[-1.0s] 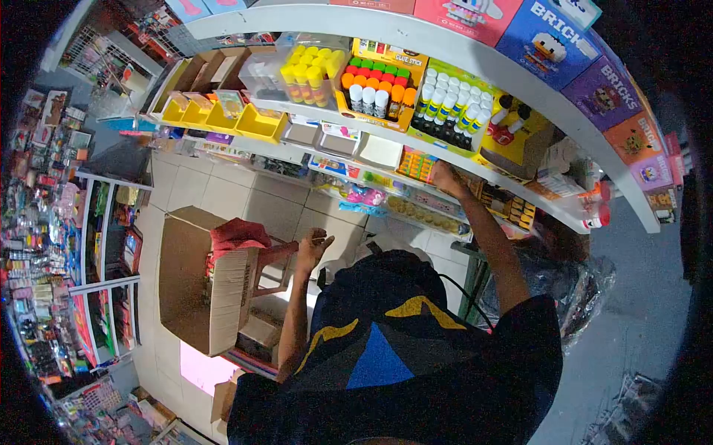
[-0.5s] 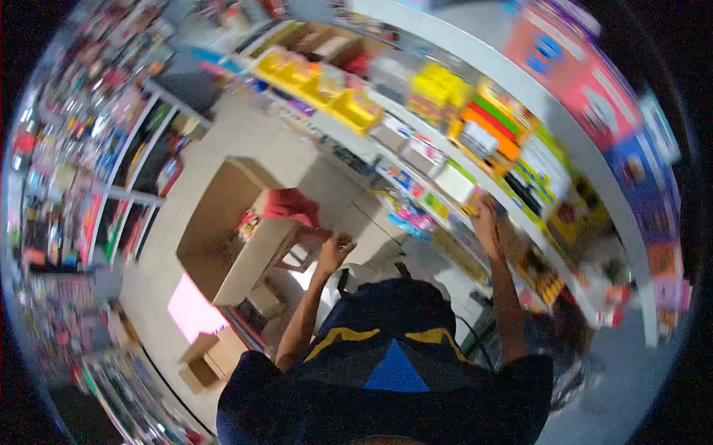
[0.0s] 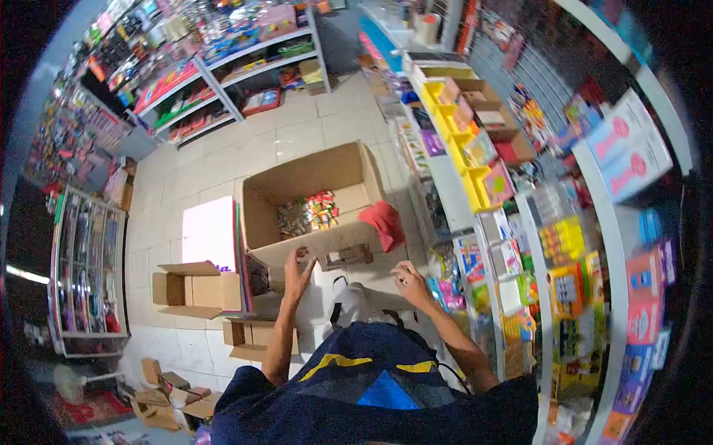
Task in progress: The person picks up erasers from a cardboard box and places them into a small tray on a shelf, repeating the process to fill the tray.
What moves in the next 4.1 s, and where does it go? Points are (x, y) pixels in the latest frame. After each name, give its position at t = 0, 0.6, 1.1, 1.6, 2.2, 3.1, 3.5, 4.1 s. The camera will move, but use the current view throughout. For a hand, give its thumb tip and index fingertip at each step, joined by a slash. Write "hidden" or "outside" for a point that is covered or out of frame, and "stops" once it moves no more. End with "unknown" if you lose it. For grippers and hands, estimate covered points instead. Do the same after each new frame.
large open cardboard box: (312, 206) (316, 204) (315, 205) (318, 210) (328, 225) (317, 213) (314, 212) (313, 208)
small yellow eraser: hidden hidden hidden hidden hidden (333, 228) (328, 230) (307, 216)
left hand: (315, 260)/(306, 250) (275, 251)/(272, 239) (277, 249)/(273, 250) (287, 252)/(291, 245) (289, 251)/(285, 245) (276, 230)/(273, 224) (275, 223)/(273, 222) (276, 217)/(272, 213)
right hand: (397, 280)/(395, 273) (344, 213)/(346, 210) (341, 211)/(345, 212) (350, 209)/(356, 211) (350, 226)/(353, 225) (335, 231)/(335, 227) (326, 234)/(326, 230) (307, 211)/(307, 214)

